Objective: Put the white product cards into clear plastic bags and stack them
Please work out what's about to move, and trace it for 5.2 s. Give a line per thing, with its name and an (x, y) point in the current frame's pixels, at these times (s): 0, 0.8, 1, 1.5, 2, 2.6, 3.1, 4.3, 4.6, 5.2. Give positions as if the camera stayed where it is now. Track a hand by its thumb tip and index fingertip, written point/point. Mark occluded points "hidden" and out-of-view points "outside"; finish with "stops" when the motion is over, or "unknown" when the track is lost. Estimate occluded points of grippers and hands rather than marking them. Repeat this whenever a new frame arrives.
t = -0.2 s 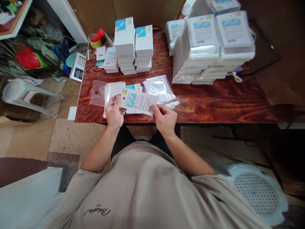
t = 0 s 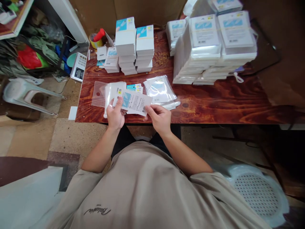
white product card: (133, 101) (157, 92) (159, 91) (159, 91) (159, 91) (159, 91) (159, 91) hidden hidden hidden
clear plastic bag: (110, 96) (157, 92) (159, 91) (159, 91) (159, 91) (159, 91) (159, 91) hidden hidden hidden
white product card: (134, 90) (134, 90) (134, 90) (134, 99) (138, 100) (140, 100) (134, 100) (159, 91) stops
clear plastic bag: hidden (115, 98) (114, 97) (104, 86) (99, 85) (107, 87) (107, 90) (159, 91) stops
white product card: hidden hidden hidden hidden hidden hidden hidden (134, 98) (134, 98) (139, 109)
clear plastic bag: hidden hidden hidden hidden hidden hidden hidden (114, 97) (107, 88) (102, 85)
left hand: (122, 97)/(121, 95) (113, 101)/(106, 100) (110, 100)/(107, 104) (102, 92)/(104, 95) (106, 90)/(105, 93) (116, 93)/(116, 94) (118, 97)/(118, 97) (107, 100)/(106, 104) (108, 93)/(108, 95) (112, 93)/(112, 96)
right hand: (146, 106)/(145, 109) (163, 94)/(168, 90) (135, 110)/(137, 105) (136, 113)/(138, 114) (144, 108)/(143, 110) (151, 99)/(152, 105) (145, 104)/(146, 108) (132, 116)/(134, 109) (139, 111)/(136, 112) (155, 105)/(154, 111)

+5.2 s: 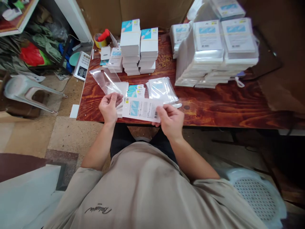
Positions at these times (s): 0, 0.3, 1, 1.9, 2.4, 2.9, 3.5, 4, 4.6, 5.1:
white product card: (142, 109) (143, 103) (125, 99) (163, 90) (163, 90) (163, 90) (163, 90) hidden hidden hidden
clear plastic bag: (107, 84) (110, 85) (124, 99) (163, 90) (163, 90) (163, 90) (163, 90) hidden hidden hidden
white product card: hidden hidden (138, 94) (137, 99) (141, 105) (143, 102) (133, 101) (152, 89) (163, 89) (163, 89)
clear plastic bag: hidden hidden hidden (117, 97) (110, 82) (111, 85) (120, 90) (153, 89) (163, 89) (163, 89)
white product card: hidden hidden hidden hidden hidden hidden hidden (136, 99) (137, 99) (137, 109)
clear plastic bag: hidden hidden hidden hidden hidden hidden hidden (118, 96) (111, 94) (110, 82)
left hand: (116, 92)/(115, 95) (123, 97)/(121, 98) (131, 104)/(131, 103) (110, 99)/(108, 103) (111, 89)/(112, 93) (121, 95)/(122, 98) (123, 97)/(122, 96) (126, 98)/(120, 96) (109, 96)/(109, 99) (114, 90)/(113, 93)
right hand: (158, 106)/(157, 112) (156, 102)/(154, 107) (137, 109)/(143, 113) (135, 116)/(137, 113) (157, 101)/(156, 106) (156, 102)/(154, 106) (145, 108)/(148, 111) (158, 96)/(162, 89) (136, 115)/(138, 114) (151, 105)/(152, 110)

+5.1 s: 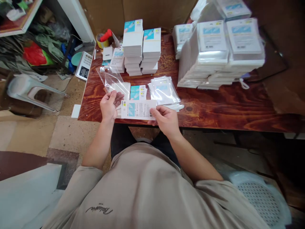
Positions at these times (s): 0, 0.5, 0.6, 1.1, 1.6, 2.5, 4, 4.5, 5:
white product card: (139, 109) (146, 100) (141, 98) (131, 99) (161, 93) (167, 89) (167, 89) hidden hidden
clear plastic bag: (112, 83) (115, 86) (116, 87) (130, 98) (161, 93) (167, 89) (167, 89) hidden hidden
white product card: (138, 94) (138, 94) (138, 94) (138, 94) (138, 94) (148, 96) (140, 97) (167, 90) (167, 90)
clear plastic bag: hidden hidden hidden hidden (118, 98) (109, 88) (140, 98) (167, 90) (167, 90)
clear plastic bag: hidden hidden hidden hidden hidden hidden hidden (119, 97) (110, 81)
left hand: (115, 90)/(114, 94) (128, 98)/(126, 99) (130, 99)/(128, 100) (135, 104)/(134, 102) (117, 102)/(110, 100) (107, 95)/(107, 90) (139, 105)/(137, 105) (114, 100)/(110, 101) (110, 87)/(108, 87)
right hand: (153, 106)/(153, 111) (157, 104)/(154, 106) (153, 105)/(150, 108) (143, 111)/(149, 109) (163, 96)/(169, 89) (159, 98)/(155, 99) (151, 101)/(154, 94) (137, 109)/(139, 104) (141, 110)/(141, 111)

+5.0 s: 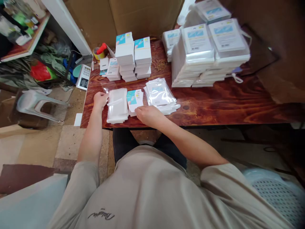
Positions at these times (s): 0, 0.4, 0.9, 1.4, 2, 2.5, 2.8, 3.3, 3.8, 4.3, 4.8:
white product card: (135, 101) (136, 109) (136, 105) (133, 104) (161, 92) (161, 92) (161, 92) (161, 92) hidden hidden hidden
clear plastic bag: (108, 89) (111, 95) (111, 94) (133, 105) (161, 92) (161, 92) (161, 92) (161, 92) hidden hidden hidden
white product card: hidden (135, 95) (135, 95) (136, 98) (136, 101) (141, 95) (139, 111) (135, 112) (149, 91) (160, 93) (160, 93)
clear plastic bag: hidden hidden hidden hidden (117, 103) (107, 97) (112, 94) (113, 95) (149, 91) (160, 93) (160, 93)
clear plastic bag: hidden hidden hidden hidden hidden hidden hidden hidden (119, 102) (117, 104) (111, 90)
left hand: (109, 95)/(107, 94) (113, 94)/(111, 95) (124, 102)/(121, 102) (140, 115)/(139, 112) (114, 106)/(110, 109) (110, 98)/(112, 102) (116, 99)/(117, 102) (123, 107)/(122, 107) (122, 105)/(119, 105) (112, 108)/(110, 112) (112, 99)/(112, 101)
right hand: (139, 113)/(139, 115) (149, 109)/(150, 112) (147, 111)/(148, 115) (144, 113)/(148, 106) (137, 112)/(139, 106) (151, 101)/(148, 104) (150, 111)/(149, 116) (144, 120)/(145, 125) (156, 99)/(161, 90) (134, 116)/(136, 111) (140, 116)/(140, 117)

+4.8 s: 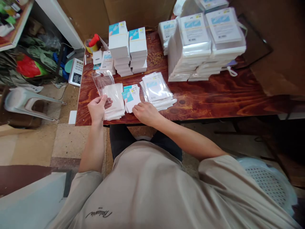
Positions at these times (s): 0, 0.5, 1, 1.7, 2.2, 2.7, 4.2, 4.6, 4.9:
white product card: (132, 99) (134, 94) (132, 96) (147, 83) (154, 87) (154, 87) hidden hidden hidden
clear plastic bag: (104, 85) (102, 88) (108, 88) (147, 83) (154, 87) (154, 87) hidden hidden hidden
white product card: hidden (133, 102) (133, 102) (133, 102) (131, 99) (140, 93) (155, 89) stops
clear plastic bag: hidden hidden hidden (113, 97) (110, 100) (100, 89) (155, 89) stops
clear plastic bag: hidden hidden hidden hidden hidden hidden (113, 100) (104, 95) (98, 90)
left hand: (106, 95)/(107, 97) (104, 92)/(105, 96) (121, 96)/(119, 98) (118, 98)/(115, 97) (107, 103)/(105, 107) (98, 94)/(100, 97) (111, 104)/(104, 103) (103, 99)/(103, 102) (104, 94)/(103, 97)
right hand: (136, 112)/(136, 113) (144, 98)/(143, 100) (147, 99)/(150, 104) (154, 91)/(158, 85) (134, 116)/(135, 112) (150, 97)/(150, 99) (158, 90)/(163, 85) (134, 114)/(136, 113) (139, 105)/(139, 107)

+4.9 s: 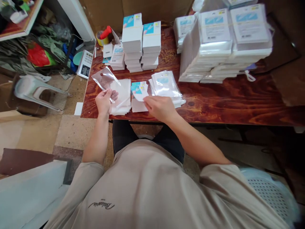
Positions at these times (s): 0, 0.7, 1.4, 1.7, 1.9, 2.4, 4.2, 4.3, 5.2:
white product card: (141, 92) (141, 94) (164, 83) (167, 86) (167, 86) (167, 86) hidden hidden hidden
clear plastic bag: (108, 83) (117, 82) (164, 84) (167, 86) (167, 86) (167, 86) hidden hidden hidden
white product card: hidden hidden (140, 96) (140, 96) (140, 97) (149, 90) (161, 83) (163, 86) (166, 83)
clear plastic bag: hidden hidden (121, 95) (120, 94) (119, 95) (106, 81) (161, 83) (163, 86) (166, 83)
white product card: hidden hidden hidden hidden hidden (140, 98) (140, 98) (140, 98) (148, 94)
clear plastic bag: hidden hidden hidden hidden hidden (121, 95) (121, 95) (120, 95) (106, 78)
left hand: (112, 88)/(111, 91) (128, 92)/(125, 93) (119, 94)/(112, 92) (116, 98)/(112, 100) (112, 97)/(111, 102) (113, 86)/(111, 89) (125, 93)/(118, 92) (121, 95)/(113, 94) (106, 86)/(108, 89)
right hand: (147, 102)/(146, 104) (151, 102)/(148, 107) (168, 90)/(173, 83) (144, 101)/(146, 95) (138, 113)/(140, 109) (158, 95)/(155, 97) (163, 91)/(169, 86) (167, 91)/(175, 86) (157, 96)/(154, 98)

